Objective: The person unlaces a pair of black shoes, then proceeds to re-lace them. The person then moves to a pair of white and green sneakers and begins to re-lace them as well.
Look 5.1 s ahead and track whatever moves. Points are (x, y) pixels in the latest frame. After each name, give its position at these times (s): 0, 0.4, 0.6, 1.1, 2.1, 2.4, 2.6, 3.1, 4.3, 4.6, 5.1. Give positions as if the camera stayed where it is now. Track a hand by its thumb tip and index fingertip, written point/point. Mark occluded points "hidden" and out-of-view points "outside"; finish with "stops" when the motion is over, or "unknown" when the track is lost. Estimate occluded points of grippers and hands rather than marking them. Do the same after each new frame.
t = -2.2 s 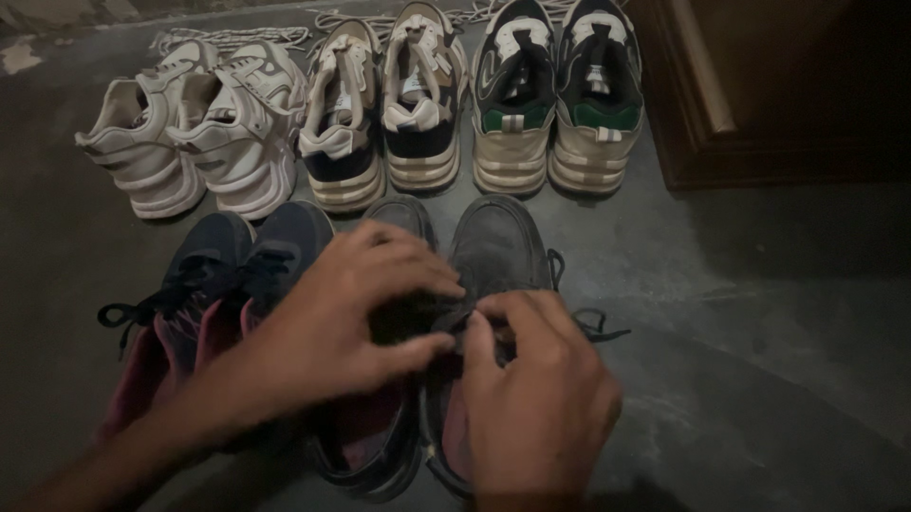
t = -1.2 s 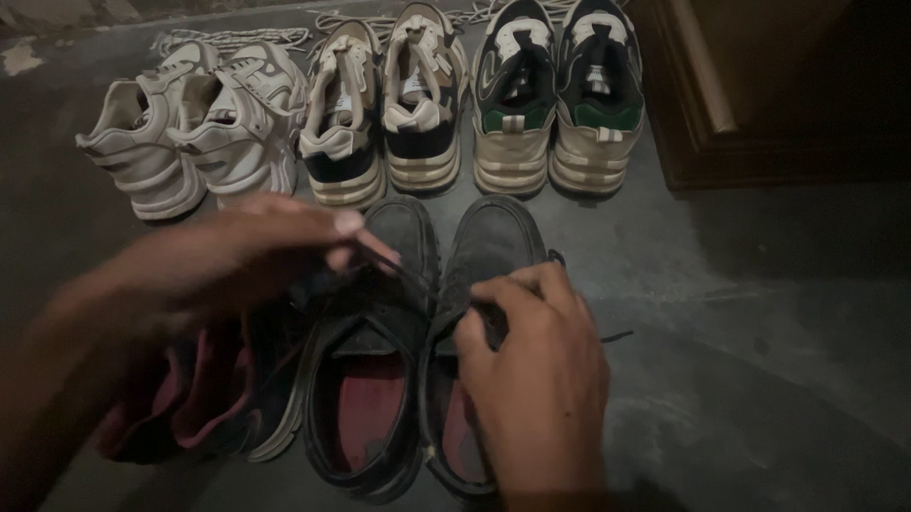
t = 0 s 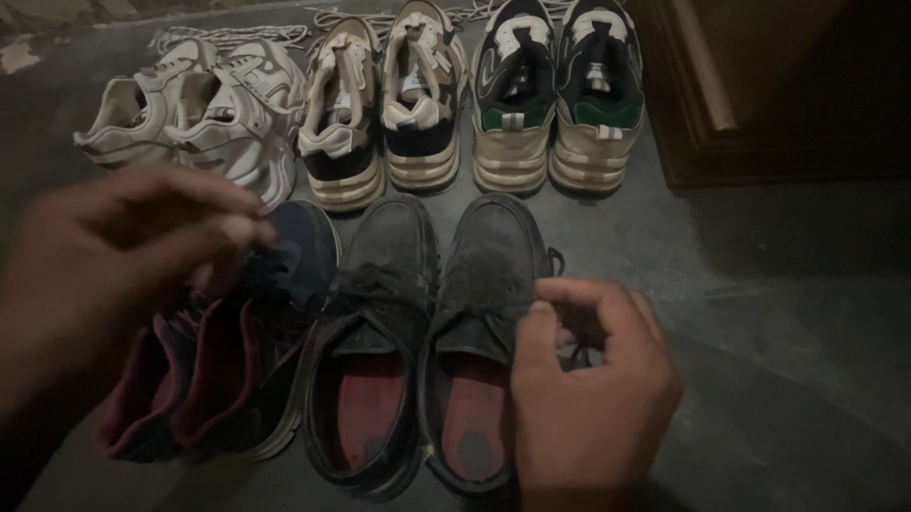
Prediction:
black shoelace: (477, 296) (490, 281) (489, 262) (477, 231) (414, 236) (462, 273) (461, 281) (473, 265) (521, 288) (530, 288) (538, 293)
left hand: (252, 238)/(257, 218) (469, 289)/(491, 267) (446, 258)/(450, 252) (415, 209)/(421, 209) (335, 187)/(330, 171) (444, 291)/(473, 258) (424, 276)/(438, 267) (464, 258)/(476, 246) (512, 288)/(494, 284) (514, 286)/(491, 289) (508, 271)/(504, 267)
right hand: (543, 305)/(547, 284) (505, 291)/(516, 280) (543, 284)/(561, 280) (536, 282)/(544, 271) (532, 307)/(532, 275) (468, 273)/(481, 274) (535, 287)/(541, 266) (487, 326)/(527, 292) (551, 296)/(533, 281) (564, 285)/(546, 304) (563, 279)/(566, 276)

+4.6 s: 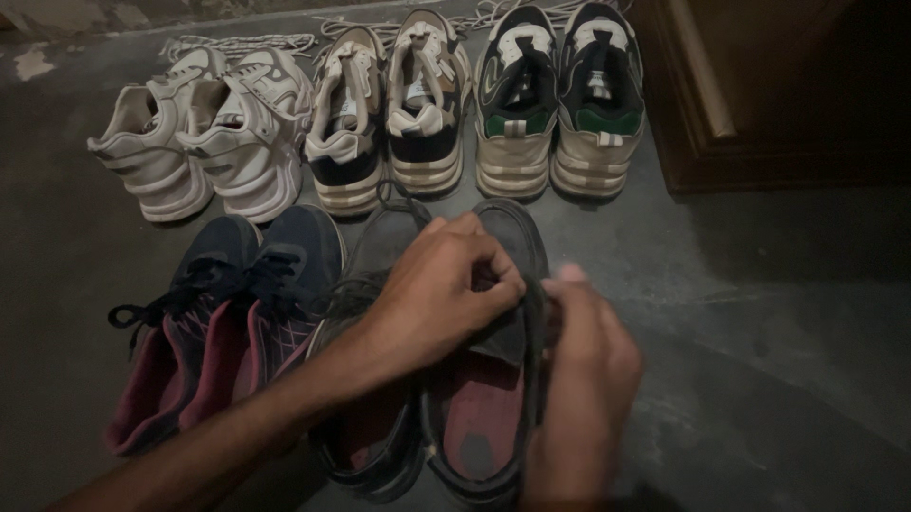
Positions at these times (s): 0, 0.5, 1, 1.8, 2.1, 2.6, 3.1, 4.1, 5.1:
black shoelace: (532, 289) (540, 294) (506, 244) (504, 276) (508, 259) (486, 187) (470, 128) (484, 134) (458, 212)
left hand: (518, 287)/(495, 289) (511, 271)/(508, 268) (506, 178)/(510, 190) (482, 271)/(510, 258) (495, 246)/(495, 234) (452, 124)/(460, 139) (393, 9)/(413, 35) (413, 4)/(431, 13) (339, 135)/(343, 161)
right hand: (567, 286)/(549, 305) (566, 280)/(569, 277) (460, 316)/(533, 310) (503, 334)/(540, 344) (504, 328)/(541, 346) (505, 330)/(542, 351) (510, 326)/(544, 350) (501, 263)/(590, 251) (587, 205)/(642, 191)

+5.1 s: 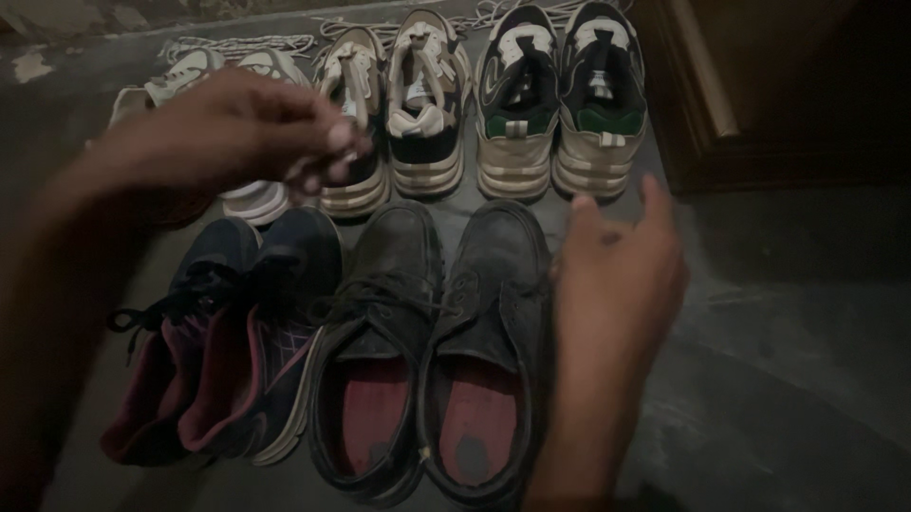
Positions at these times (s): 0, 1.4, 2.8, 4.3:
black shoelace: (455, 216) (486, 221) (475, 248) (556, 304)
black shoe with red insole: (484, 348) (476, 351) (460, 350) (480, 344)
left hand: (336, 141)/(340, 166) (448, 283)/(447, 263) (458, 286)/(460, 273) (444, 274)/(468, 253)
right hand: (586, 209)/(641, 193) (474, 328)/(484, 300) (492, 284)/(500, 276) (593, 323)/(583, 312)

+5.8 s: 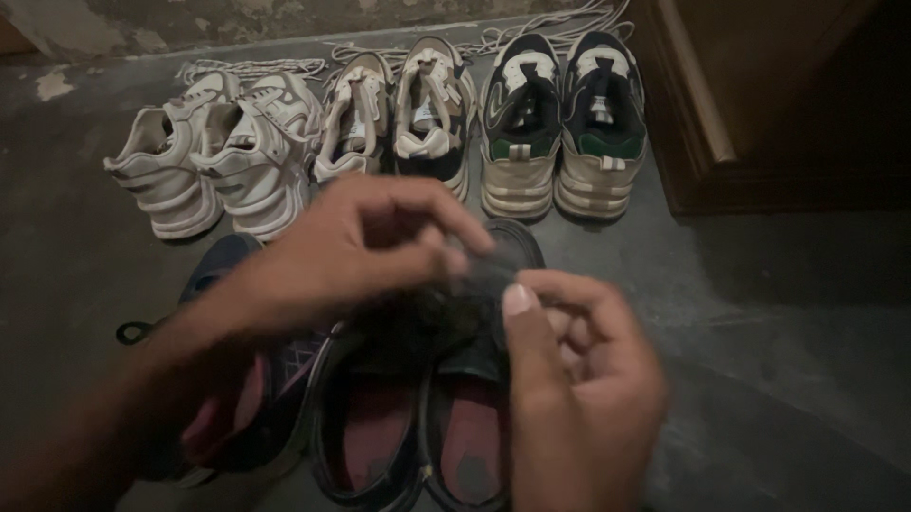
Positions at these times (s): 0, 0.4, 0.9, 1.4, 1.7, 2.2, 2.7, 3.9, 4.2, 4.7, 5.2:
black shoelace: (491, 267) (557, 348) (449, 270) (423, 275) (422, 285) (474, 300) (460, 303) (517, 313) (520, 316) (523, 319) (536, 317)
left hand: (452, 273)/(474, 262) (390, 205)/(412, 219) (412, 289)/(433, 270) (360, 248)/(373, 234) (400, 320)/(416, 281) (396, 318)/(427, 285) (422, 311)/(427, 288) (501, 327)/(496, 304) (508, 336)/(498, 319) (514, 338)/(501, 320) (517, 337)/(509, 312)
right hand: (522, 312)/(524, 301) (596, 375)/(598, 365) (440, 303)/(448, 292) (483, 306)/(476, 283) (439, 298)/(437, 283) (544, 328)/(544, 309) (497, 366)/(529, 327) (557, 322)/(532, 327) (556, 317)/(530, 314) (550, 322)/(530, 322) (551, 312)/(532, 320)

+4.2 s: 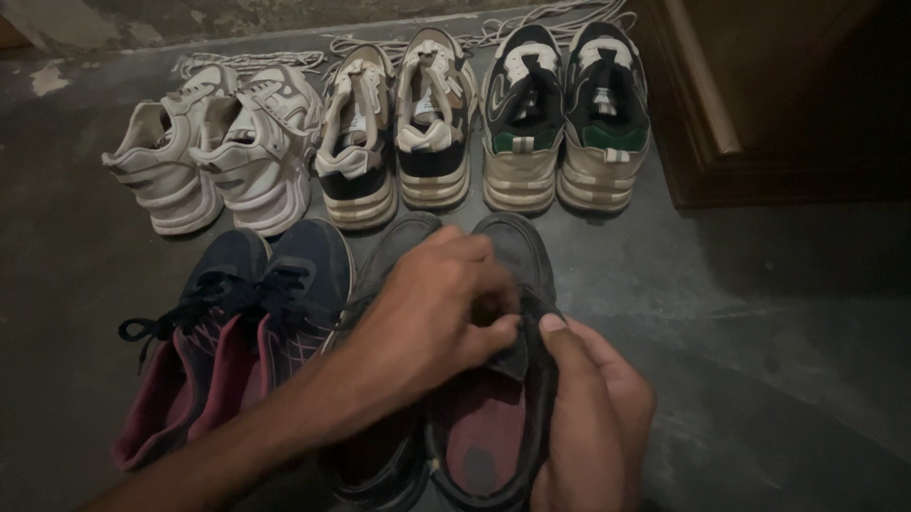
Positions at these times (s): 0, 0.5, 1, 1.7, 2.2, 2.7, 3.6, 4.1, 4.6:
black shoelace: (521, 309) (524, 312) (537, 310) (607, 333) (560, 323) (623, 340) (506, 298) (506, 258) (505, 163)
left hand: (509, 328)/(499, 312) (515, 330)/(502, 313) (518, 329)/(510, 305) (470, 355)/(458, 276) (460, 374)/(434, 310) (466, 373)/(435, 319) (511, 345)/(527, 299) (439, 187)/(455, 218) (461, 79)/(486, 107)
right hand: (557, 309)/(531, 307) (552, 314)/(531, 315) (552, 304)/(533, 313) (787, 355)/(805, 364) (606, 321)/(589, 333) (797, 445)/(748, 375) (542, 244)/(517, 229) (566, 272)/(560, 250) (547, 283)/(570, 242)

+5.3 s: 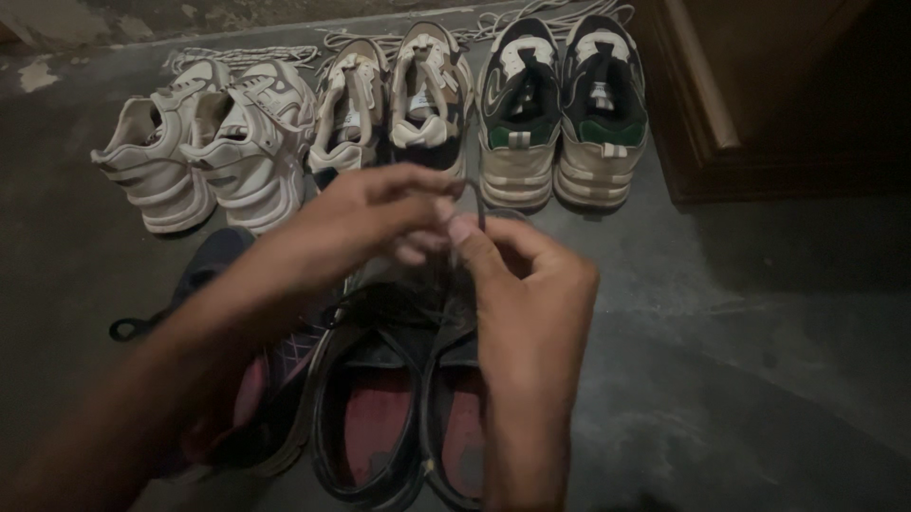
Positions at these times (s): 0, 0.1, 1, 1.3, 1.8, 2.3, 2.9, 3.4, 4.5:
black shoelace: (475, 202) (471, 200) (489, 242) (489, 251) (486, 244) (483, 251) (483, 256) (485, 265) (503, 323)
left hand: (438, 212)/(450, 196) (436, 244)/(432, 174) (435, 270)/(426, 270) (440, 272)/(416, 257) (438, 289)/(442, 280) (447, 291)/(446, 287) (438, 301)/(437, 291) (451, 331)/(445, 297) (451, 335)/(444, 305)
right hand: (462, 226)/(458, 219) (461, 230)/(465, 221) (491, 302)/(492, 282) (477, 348)/(491, 314) (468, 340)/(480, 312) (470, 325)/(474, 311) (458, 325)/(477, 307) (484, 295)/(493, 294) (552, 349)/(548, 391)

